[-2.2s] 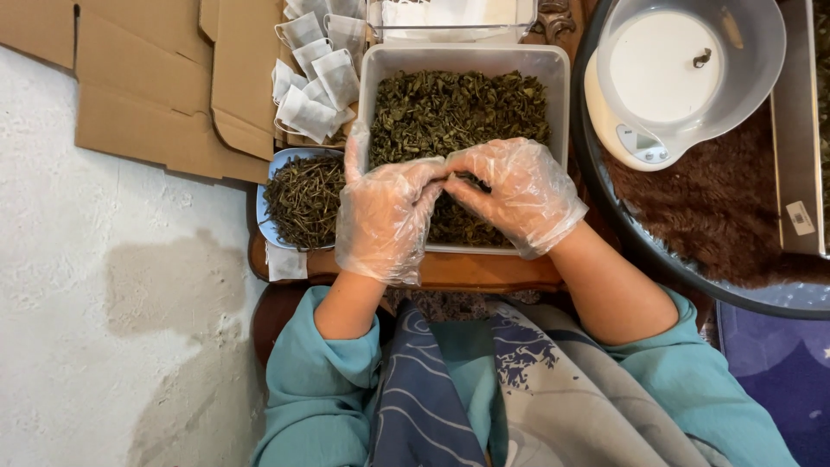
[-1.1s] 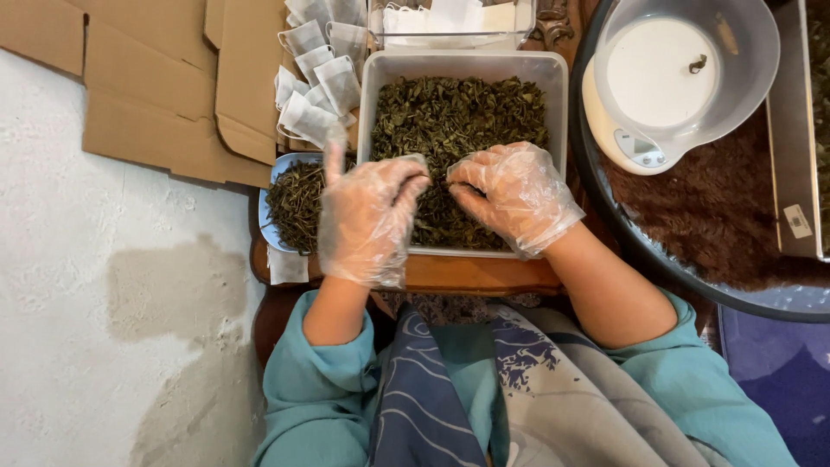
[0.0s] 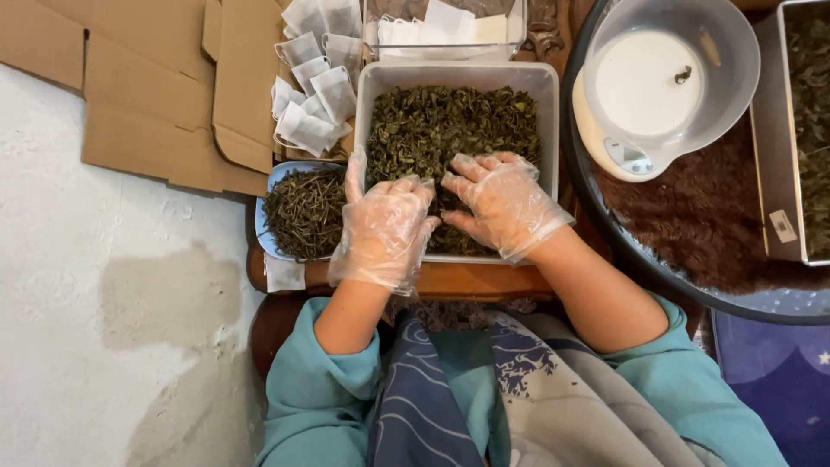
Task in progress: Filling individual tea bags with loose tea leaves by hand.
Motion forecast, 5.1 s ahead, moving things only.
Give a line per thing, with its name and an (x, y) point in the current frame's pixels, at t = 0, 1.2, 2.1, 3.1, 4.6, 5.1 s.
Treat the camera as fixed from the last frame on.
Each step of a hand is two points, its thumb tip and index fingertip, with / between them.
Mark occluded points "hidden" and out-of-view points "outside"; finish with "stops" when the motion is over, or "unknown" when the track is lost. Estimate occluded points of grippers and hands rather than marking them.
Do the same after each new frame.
left hand: (431, 221)/(429, 192) (418, 206)/(415, 188) (408, 180)/(400, 190) (422, 217)/(421, 197) (426, 222)/(427, 207) (427, 203)/(426, 180)
right hand: (445, 223)/(446, 183) (465, 204)/(470, 190) (478, 196)/(479, 185) (458, 201)/(463, 190) (467, 235)/(460, 205) (458, 197)/(457, 165)

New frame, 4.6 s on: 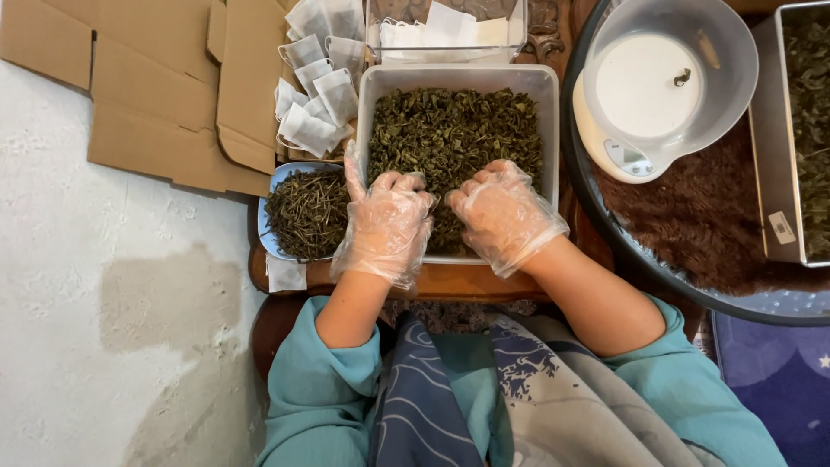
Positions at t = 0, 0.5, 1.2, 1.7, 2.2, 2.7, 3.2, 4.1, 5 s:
clump of dried green tea leaves: hidden (464, 183) (460, 194) (458, 193) (459, 190) (459, 189) (464, 201) (462, 201) (486, 166)
left hand: (427, 222)/(428, 206) (428, 203)/(427, 180) (446, 197)/(443, 188) (439, 194)/(436, 188) (432, 194)/(432, 189) (431, 193)/(434, 191) (447, 202)/(449, 197) (449, 199)/(450, 198) (426, 182)/(427, 181)
right hand: (468, 234)/(460, 205) (459, 197)/(457, 165) (453, 210)/(448, 174) (447, 199)/(435, 171) (442, 194)/(431, 171) (451, 193)/(438, 174) (461, 209)/(456, 189) (452, 201)/(446, 184) (488, 163)/(469, 127)

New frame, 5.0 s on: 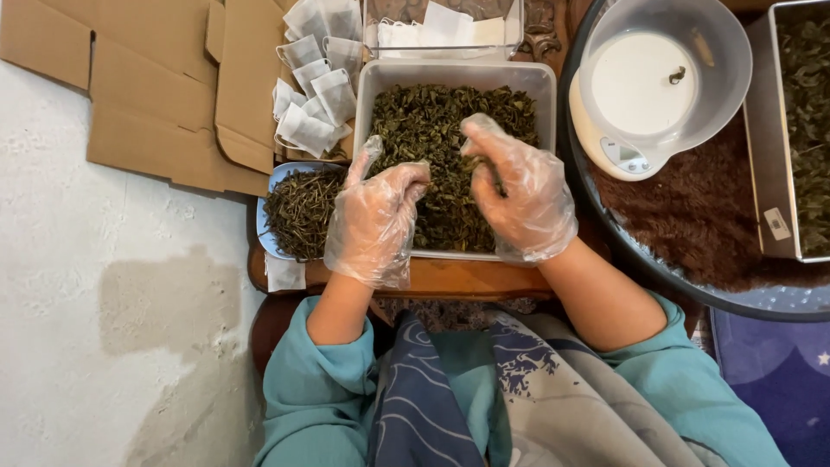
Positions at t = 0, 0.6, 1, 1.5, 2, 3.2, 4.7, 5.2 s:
clump of dried green tea leaves: (482, 166) (454, 180) (449, 184) hidden hidden hidden hidden hidden
left hand: (424, 183)/(424, 181) (301, 172)/(300, 170) (317, 192)/(295, 160) (404, 192)/(398, 169) (416, 215)/(403, 158) (434, 203)/(442, 177) (439, 196)/(437, 190) (435, 194)/(431, 191)
right hand: (485, 163)/(465, 127) (453, 178)/(442, 164) (450, 186)/(439, 170) (446, 199)/(441, 179) (448, 206)/(441, 183) (449, 204)/(436, 172) (456, 190)/(429, 166) (447, 180)/(441, 159)

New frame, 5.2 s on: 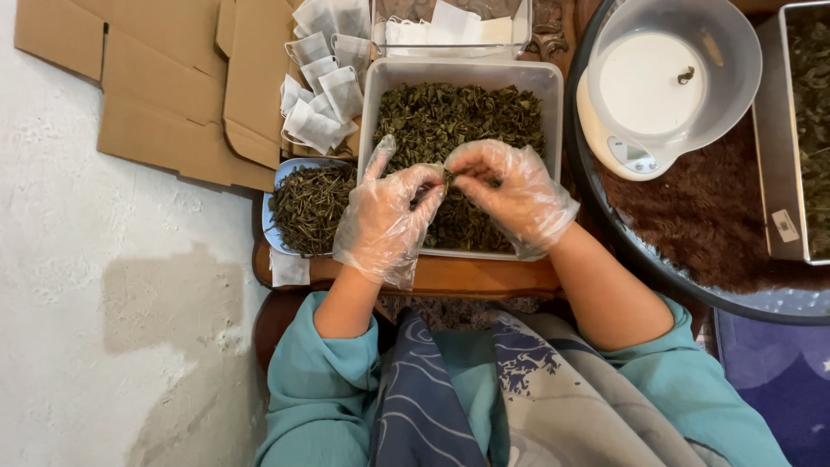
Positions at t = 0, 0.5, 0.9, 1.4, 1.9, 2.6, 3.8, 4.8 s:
thin dried tea sprig: (449, 178) (446, 174) (448, 182) (449, 186) (453, 195) (458, 203) hidden hidden
left hand: (442, 191)/(439, 188) (451, 188)/(442, 167) (446, 189)/(447, 180) (441, 188)/(445, 185) (446, 198)/(449, 196) (449, 195)/(449, 193) (368, 180)/(358, 168) (458, 235)/(442, 203)
right hand: (455, 178)/(448, 157) (455, 178)/(456, 143) (451, 185)/(449, 153) (455, 177)/(437, 166) (455, 188)/(432, 164) (460, 175)/(443, 157) (462, 196)/(460, 195) (528, 180)/(498, 125)

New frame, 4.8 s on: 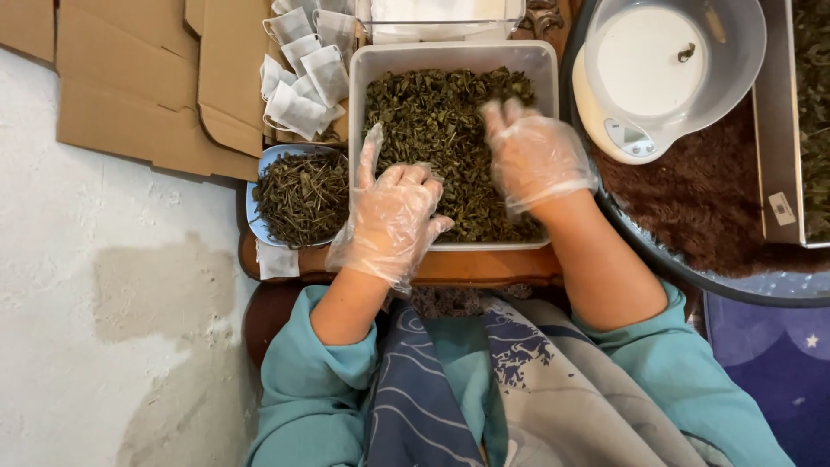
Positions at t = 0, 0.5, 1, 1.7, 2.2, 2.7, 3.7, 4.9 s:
left hand: (450, 225)/(433, 192) (452, 218)/(436, 195) (448, 201)/(425, 195) (392, 160)/(393, 155) (396, 156)/(390, 148) (393, 157)/(413, 139) (403, 152)/(397, 144) (432, 164)/(424, 167)
right hand: (521, 167)/(490, 109) (436, 132)/(443, 55) (447, 137)/(418, 106) (470, 152)/(469, 156) (458, 163)/(469, 149) (462, 166)/(451, 158) (458, 172)/(463, 165) (443, 181)/(444, 154)

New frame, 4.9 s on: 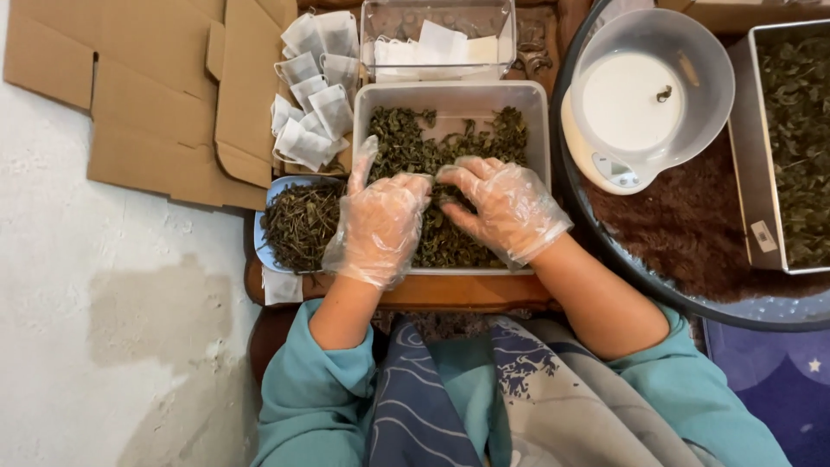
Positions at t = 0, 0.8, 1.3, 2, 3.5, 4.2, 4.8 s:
empty white drawstring tea bag: (442, 42) (442, 42) (442, 42) (442, 42) (446, 45) (422, 102) (401, 153)
left hand: (433, 193)/(425, 196) (446, 200)/(444, 190) (438, 202)/(435, 199) (357, 184)/(356, 181) (447, 26)/(434, 47) (423, 30)/(408, 64) (390, 166)/(379, 142)
right hand: (443, 208)/(443, 183) (441, 203)/(447, 197) (436, 213)/(447, 200) (436, 209)/(448, 205) (438, 216)/(451, 208) (442, 206)/(444, 200) (466, 169)/(454, 161)

